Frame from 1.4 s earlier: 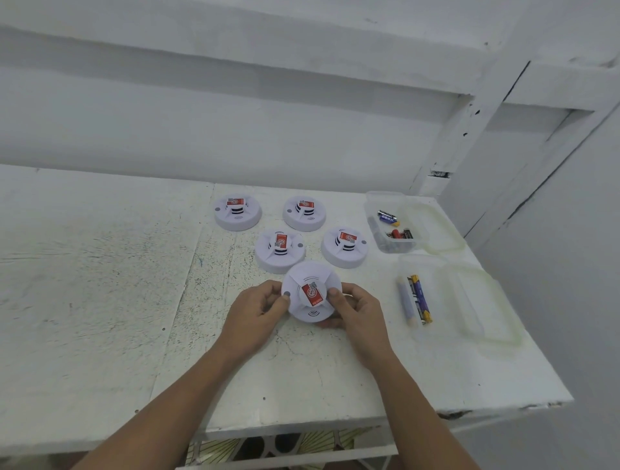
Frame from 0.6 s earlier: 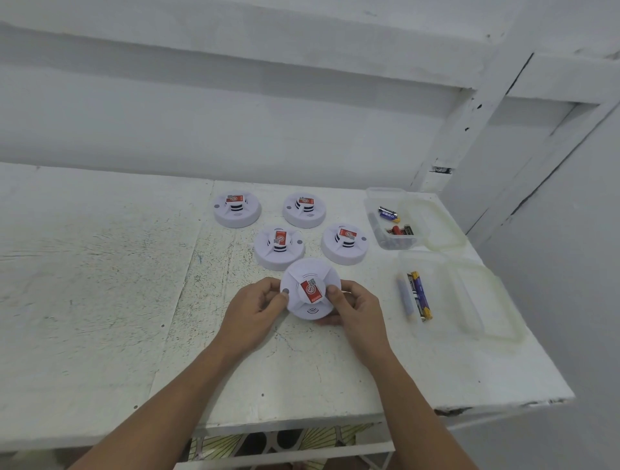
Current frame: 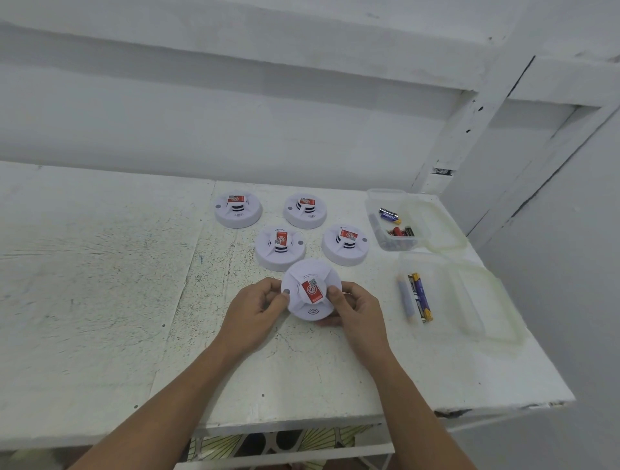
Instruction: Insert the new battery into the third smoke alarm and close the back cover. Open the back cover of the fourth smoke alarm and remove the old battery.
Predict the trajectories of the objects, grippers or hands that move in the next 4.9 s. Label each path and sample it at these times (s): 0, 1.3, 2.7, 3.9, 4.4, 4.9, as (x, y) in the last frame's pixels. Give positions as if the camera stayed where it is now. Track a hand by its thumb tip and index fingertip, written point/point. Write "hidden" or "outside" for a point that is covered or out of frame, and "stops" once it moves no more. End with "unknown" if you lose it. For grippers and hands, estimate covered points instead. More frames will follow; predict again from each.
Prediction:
white round smoke alarm: (312, 290) (312, 290) (311, 291) (194, 247) (196, 250) (198, 251)
left hand: (288, 291)/(296, 295) (290, 290)/(294, 296) (297, 294)/(293, 292) (174, 240)/(178, 237) (184, 216)/(183, 223) (215, 208)/(218, 207)
right hand: (331, 287)/(324, 285) (331, 288)/(323, 287) (329, 290)/(323, 286) (208, 242)/(218, 245) (218, 232)/(224, 240) (242, 205)/(238, 208)

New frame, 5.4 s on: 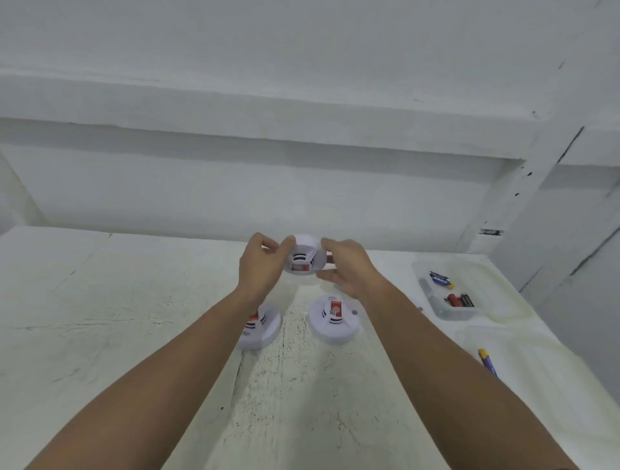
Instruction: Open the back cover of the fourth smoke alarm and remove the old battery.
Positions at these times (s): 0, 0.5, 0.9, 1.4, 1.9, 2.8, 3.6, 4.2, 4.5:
white round smoke alarm: (304, 255) (365, 361) (372, 397) (371, 402) stops
white plastic back cover: hidden (375, 361) (384, 397) (383, 405) (381, 408) (381, 409) (416, 368) (417, 376) (419, 377)
left hand: (291, 235)/(278, 248) (365, 389)/(344, 358) (367, 434)/(349, 368) (381, 459)/(362, 361) (400, 457)/(371, 365) (396, 462)/(370, 368) stops
right hand: (321, 241)/(318, 249) (392, 358)/(389, 350) (401, 394)/(393, 382) (390, 417)/(389, 407) (386, 412)/(373, 398) (389, 416)/(377, 403) (399, 366)/(417, 346) (416, 371)/(413, 357) (413, 359)/(407, 345)

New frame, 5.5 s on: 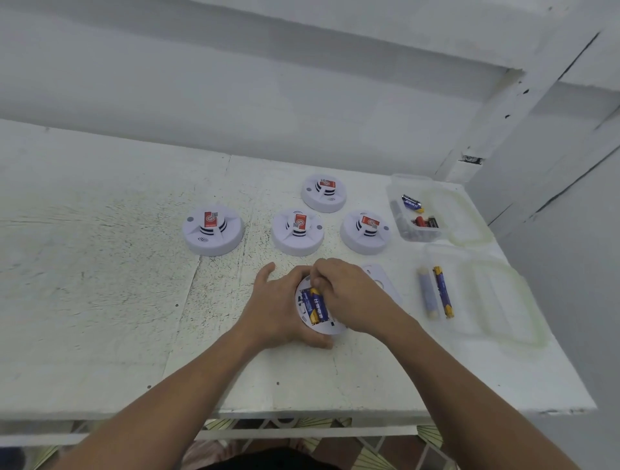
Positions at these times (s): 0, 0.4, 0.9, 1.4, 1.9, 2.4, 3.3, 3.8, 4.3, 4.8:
blue and yellow battery: (319, 304) (317, 299) (367, 256) (457, 268) (452, 274) (447, 279) stops
left hand: (339, 344)/(321, 275) (339, 345)/(324, 280) (338, 347)/(323, 273) (339, 351)/(326, 275) (340, 349)/(326, 274) (340, 350)/(326, 274) (338, 353)/(327, 269) (322, 344)/(324, 272) (320, 346)/(321, 275) (324, 347)/(321, 274)
right hand: (317, 273)/(318, 283) (313, 305)/(318, 289) (366, 256)/(365, 244) (463, 268)/(463, 259) (461, 271)/(457, 276) (467, 272)/(461, 270) (321, 311)/(314, 306) (316, 312)/(319, 320) (326, 317)/(322, 318) (321, 302)/(314, 306)

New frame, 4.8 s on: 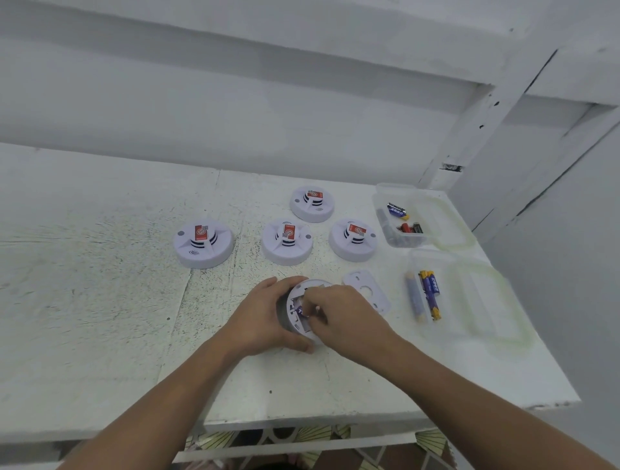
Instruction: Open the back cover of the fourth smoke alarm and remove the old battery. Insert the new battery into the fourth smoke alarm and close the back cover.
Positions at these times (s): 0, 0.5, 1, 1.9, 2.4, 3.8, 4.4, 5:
white round smoke alarm: (310, 309) (316, 310) (318, 310) (318, 308) (322, 300) (326, 289) (320, 291) (320, 290)
blue and yellow battery: (304, 310) (413, 259) (440, 296) (441, 307) stops
blue and yellow battery: (397, 213) (397, 213) (397, 213) (397, 213) (397, 213) (402, 187) (321, 274) (309, 295)
left hand: (316, 353)/(311, 282) (317, 352)/(310, 280) (317, 352)/(311, 279) (321, 352)/(313, 280) (331, 338)/(322, 278) (335, 329)/(327, 269) (335, 328)/(322, 267) (327, 326)/(323, 269)
right hand: (311, 309)/(304, 313) (415, 261)/(416, 248) (456, 302)/(445, 292) (458, 296)/(449, 291) (459, 243)/(449, 247) (402, 192)/(402, 190) (326, 280)/(323, 275) (317, 303)/(311, 298)

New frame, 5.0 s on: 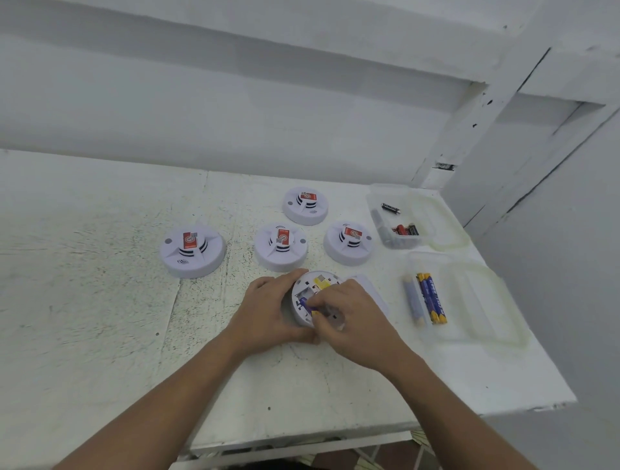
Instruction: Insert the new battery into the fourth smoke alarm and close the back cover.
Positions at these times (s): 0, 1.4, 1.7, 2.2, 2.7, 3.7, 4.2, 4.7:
red battery: (401, 230) (401, 230) (401, 230) hidden hidden (398, 204) (330, 266) (316, 287)
left hand: (327, 338)/(320, 276) (329, 333)/(318, 272) (330, 332)/(319, 275) (329, 337)/(316, 270) (331, 337)/(330, 274) (329, 336)/(321, 276) (329, 338)/(313, 265) (337, 332)/(316, 271)
right hand: (315, 313)/(308, 308) (317, 317)/(311, 307) (315, 317)/(304, 307) (350, 232)/(344, 239) (407, 218)/(404, 219) (376, 213)/(384, 199) (325, 266)/(324, 251) (311, 294)/(311, 281)

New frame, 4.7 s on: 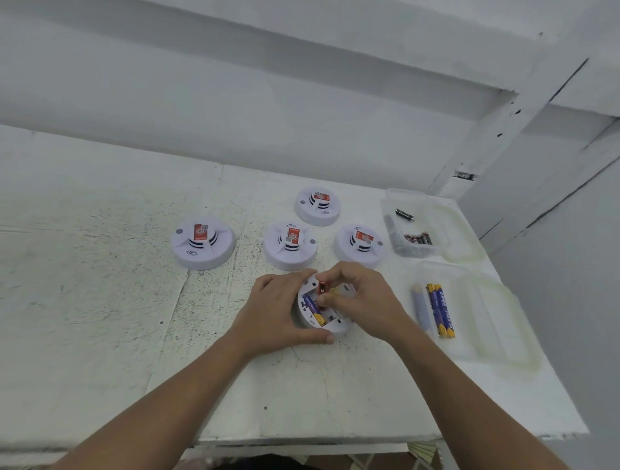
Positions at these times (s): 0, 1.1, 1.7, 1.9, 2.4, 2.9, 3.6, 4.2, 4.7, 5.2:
white plastic back cover: (381, 291) (381, 291) (381, 291) (381, 291) (375, 295) (371, 297) (382, 287) (334, 321) (331, 319) (326, 314)
red battery: (323, 290) (324, 306) (323, 306) (323, 306) (323, 306) (321, 308) (322, 312) hidden hidden hidden
left hand: (340, 338)/(324, 273) (340, 329)/(318, 277) (338, 331)/(314, 274) (337, 328)/(316, 276) (337, 330)/(319, 279) (336, 335)/(323, 284) (335, 346)/(325, 284) (333, 346)/(327, 287) (332, 344)/(326, 283) (331, 348)/(322, 282)
right hand: (317, 297)/(317, 283) (314, 291)/(312, 291) (310, 302)/(315, 273) (311, 301)/(316, 276) (313, 296)/(315, 275) (362, 294)/(368, 298) (363, 291)/(368, 286) (347, 313)/(318, 294) (344, 313)/(316, 301) (330, 317)/(307, 308)

